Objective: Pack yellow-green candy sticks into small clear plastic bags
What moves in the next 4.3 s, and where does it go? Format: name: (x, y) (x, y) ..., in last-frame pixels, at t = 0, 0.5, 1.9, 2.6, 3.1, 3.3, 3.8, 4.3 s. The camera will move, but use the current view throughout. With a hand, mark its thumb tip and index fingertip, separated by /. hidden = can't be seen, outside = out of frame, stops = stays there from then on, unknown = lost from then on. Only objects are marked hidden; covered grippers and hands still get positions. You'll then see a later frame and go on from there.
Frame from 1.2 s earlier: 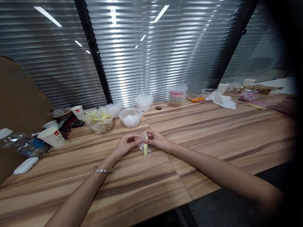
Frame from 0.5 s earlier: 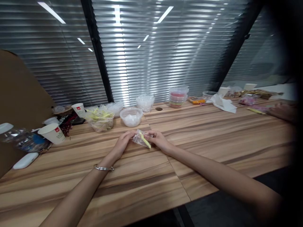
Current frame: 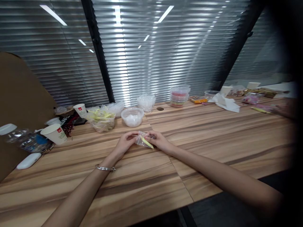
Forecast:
small clear plastic bag with yellow-green candy stick: (144, 140) (144, 138) (146, 134) stops
right hand: (146, 138)/(146, 140) (147, 136)/(145, 136) (148, 135)/(148, 133) (148, 137)/(147, 133) stops

